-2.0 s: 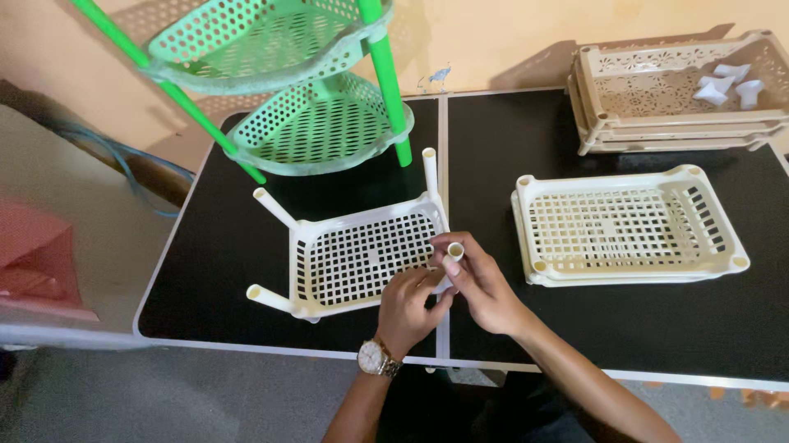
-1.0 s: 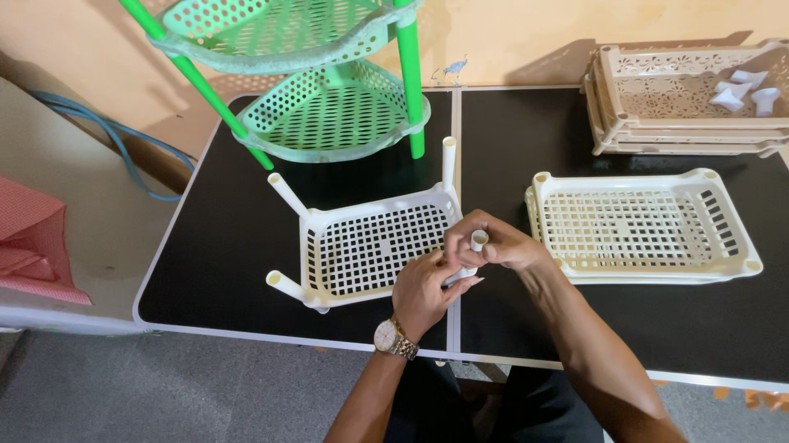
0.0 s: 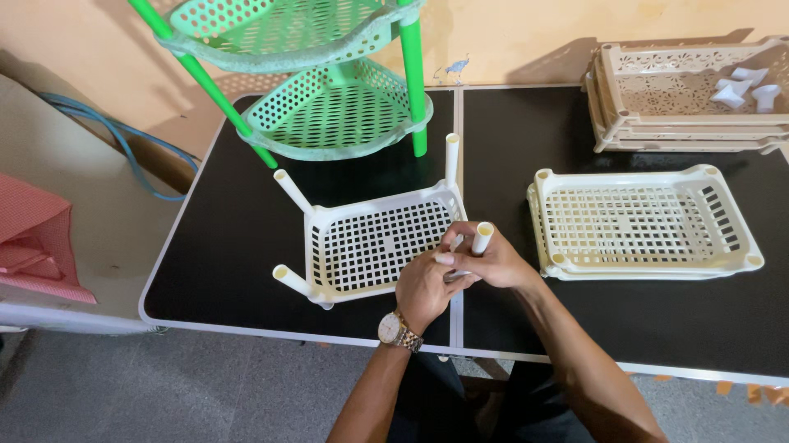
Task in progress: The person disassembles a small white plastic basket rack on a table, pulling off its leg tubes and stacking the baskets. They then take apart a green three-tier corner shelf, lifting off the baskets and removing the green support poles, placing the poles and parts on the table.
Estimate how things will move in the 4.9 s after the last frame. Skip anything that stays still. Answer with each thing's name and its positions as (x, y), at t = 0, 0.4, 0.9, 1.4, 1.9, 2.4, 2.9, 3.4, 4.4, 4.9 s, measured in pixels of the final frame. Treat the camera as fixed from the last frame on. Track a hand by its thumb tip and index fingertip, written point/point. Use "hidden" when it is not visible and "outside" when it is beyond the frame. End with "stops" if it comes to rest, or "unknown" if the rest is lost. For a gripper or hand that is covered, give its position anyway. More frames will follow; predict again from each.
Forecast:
long white plastic tube: (480, 241) (481, 242) (526, 207) (563, 213) (557, 217) stops
long white plastic tube: (452, 159) (452, 159) (452, 159) (452, 159) (452, 159) (449, 161) (454, 154) (452, 152) (456, 154) (580, 136)
left hand: (476, 277)/(459, 268) (475, 278)/(466, 260) (479, 279)/(464, 263) (481, 273)/(463, 251) (473, 267)/(462, 248) (470, 255)/(425, 203) (475, 256)/(428, 206) (471, 258)/(428, 198) (476, 255)/(432, 202) (468, 255)/(429, 203)
right hand: (443, 257)/(445, 249) (463, 256)/(482, 234) (524, 218)/(517, 200) (557, 210)/(576, 215) (588, 185)/(589, 192) (444, 147)/(433, 149) (457, 128)/(440, 166) (415, 143)/(448, 134) (443, 162)/(457, 155) (567, 128)/(589, 124)

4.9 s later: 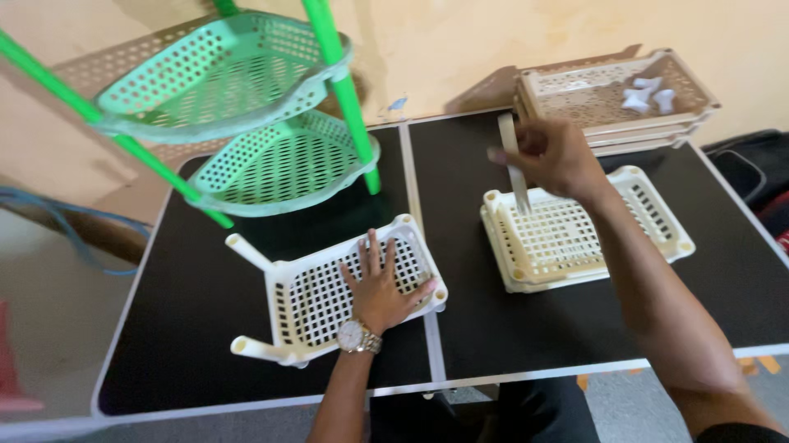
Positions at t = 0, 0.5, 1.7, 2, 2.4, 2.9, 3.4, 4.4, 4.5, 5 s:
white plastic lattice basket: (354, 290) (358, 292) (377, 274) (384, 275) (391, 267) (386, 274) (387, 276) (388, 287) (388, 287) (407, 278)
long white plastic tube: (513, 162) (525, 234) stops
long white plastic tube: (256, 349) (256, 349) (321, 343) (314, 349) (325, 336) (331, 328) (441, 202) (542, 239) (538, 234) (538, 234)
long white plastic tube: (249, 252) (249, 252) (249, 252) (249, 252) (249, 252) (249, 252) (249, 252) (249, 252) (249, 252) (286, 261)
left hand: (435, 287)/(390, 242) (432, 312)/(385, 255) (350, 341)/(337, 326) (357, 341)/(337, 323) (354, 339)/(340, 318) (356, 344)/(342, 328) (357, 340)/(337, 325) (320, 341)/(275, 312) (304, 336)/(273, 311) (323, 286)/(319, 263)
right hand: (500, 158)/(519, 151) (531, 207)/(532, 210) (300, 335)/(318, 346) (300, 320)/(310, 364) (295, 354)/(306, 329) (293, 359)/(312, 355) (435, 198)/(430, 196) (548, 219)/(550, 223) (542, 212)/(547, 211) (276, 245)/(277, 239)

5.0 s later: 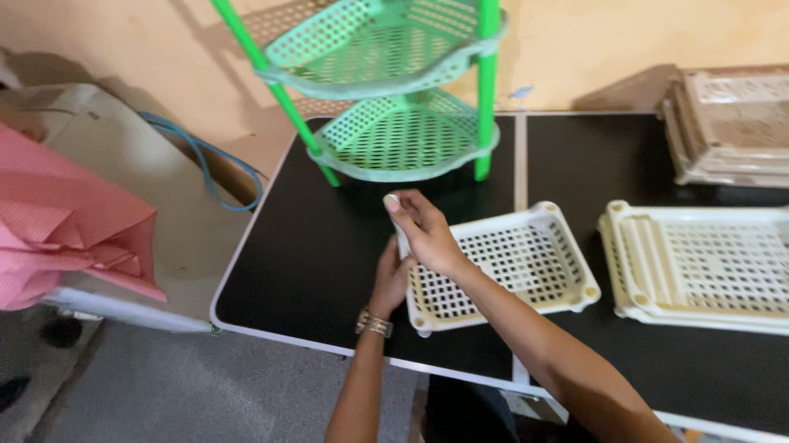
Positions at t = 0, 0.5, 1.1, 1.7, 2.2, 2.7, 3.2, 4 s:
white plastic lattice basket: (499, 267) (505, 261) (508, 260) (511, 258) (507, 259) (507, 261) (506, 262) (473, 265)
long white plastic tube: (398, 223) (403, 220) (409, 207) (408, 214) (408, 214) (407, 213) (404, 207) (681, 245)
left hand: (416, 255)/(416, 232) (416, 247)/(417, 228) (420, 242)/(418, 227) (421, 246)/(421, 227) (418, 249)/(419, 229) (418, 247)/(419, 228) (420, 248)/(421, 234) (398, 255)/(403, 233)
right hand: (392, 206)/(390, 200) (382, 188)/(399, 214) (367, 198)/(396, 213) (399, 198)/(392, 198) (377, 211)/(378, 212) (397, 218)/(395, 207) (392, 221)/(390, 205) (678, 247)/(700, 236)

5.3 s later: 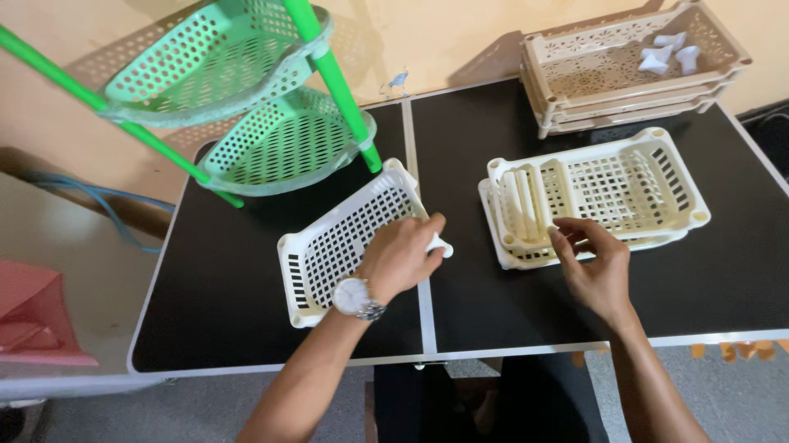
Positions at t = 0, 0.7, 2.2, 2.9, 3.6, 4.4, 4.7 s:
white plastic lattice basket: (355, 244) (342, 246) (372, 263) stops
short white plastic foot tube: (440, 246) (276, 304) (297, 319) stops
short white plastic foot tube: hidden (265, 188) (293, 241) stops
cream plastic lattice basket: (598, 191) (579, 196) (587, 201) (581, 202) stops
left hand: (443, 250)/(435, 229) (263, 317)/(259, 295) (333, 317)/(307, 301) (340, 343)/(268, 315) (427, 314)/(406, 281) (438, 296)/(434, 273) (437, 295)/(433, 270)
right hand: (554, 234)/(559, 223) (419, 286)/(422, 256) (490, 246)/(515, 238) (486, 255)/(508, 244) (486, 262)/(511, 238) (436, 280)/(451, 268) (442, 284)/(431, 276)

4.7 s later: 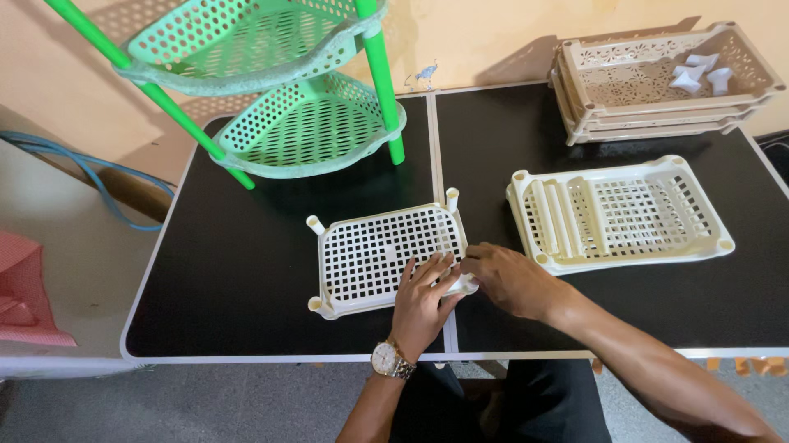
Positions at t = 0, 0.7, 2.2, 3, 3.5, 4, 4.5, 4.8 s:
white plastic lattice basket: (391, 256) (392, 256) (372, 267) (373, 265) (369, 264) stops
short white plastic foot tube: (470, 278) (607, 207) (479, 258) stops
short white plastic foot tube: (452, 199) (452, 199) (427, 202) (465, 199) (466, 203) stops
left hand: (462, 295)/(460, 268) (462, 290)/(459, 263) (447, 298)/(431, 253) (453, 300)/(434, 252) (409, 331)/(387, 291) (413, 334)/(380, 280) (417, 334)/(385, 292) (417, 332)/(380, 286)
right hand: (471, 284)/(460, 275) (607, 187)/(615, 180) (410, 201)/(431, 195) (467, 201)/(464, 189) (410, 229)/(413, 194) (288, 315)/(306, 296) (309, 306)/(298, 305) (296, 320)/(299, 294)

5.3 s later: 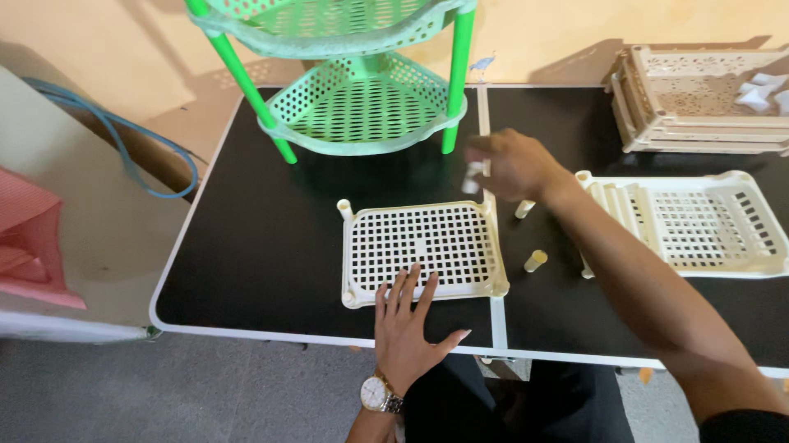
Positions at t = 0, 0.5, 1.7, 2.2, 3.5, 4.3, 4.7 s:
white plastic lattice basket: (422, 251) (423, 252) (418, 247) (422, 246) (432, 255) (375, 274) (400, 281)
short white plastic foot tube: (473, 177) (517, 181) (542, 184) stops
short white plastic foot tube: (345, 210) (345, 210) (346, 202) (347, 203) (553, 230) stops
left hand: (466, 330)/(433, 276) (465, 329)/(434, 276) (461, 324)/(432, 269) (464, 326)/(433, 270) (476, 316)/(485, 197) (337, 329)/(339, 281) (345, 322)/(324, 290)
right hand: (475, 177)/(472, 161) (517, 189)/(522, 165) (350, 208)/(343, 203) (349, 209)/(345, 203) (556, 237)/(555, 215) (480, 296)/(467, 278) (487, 289)/(489, 263)

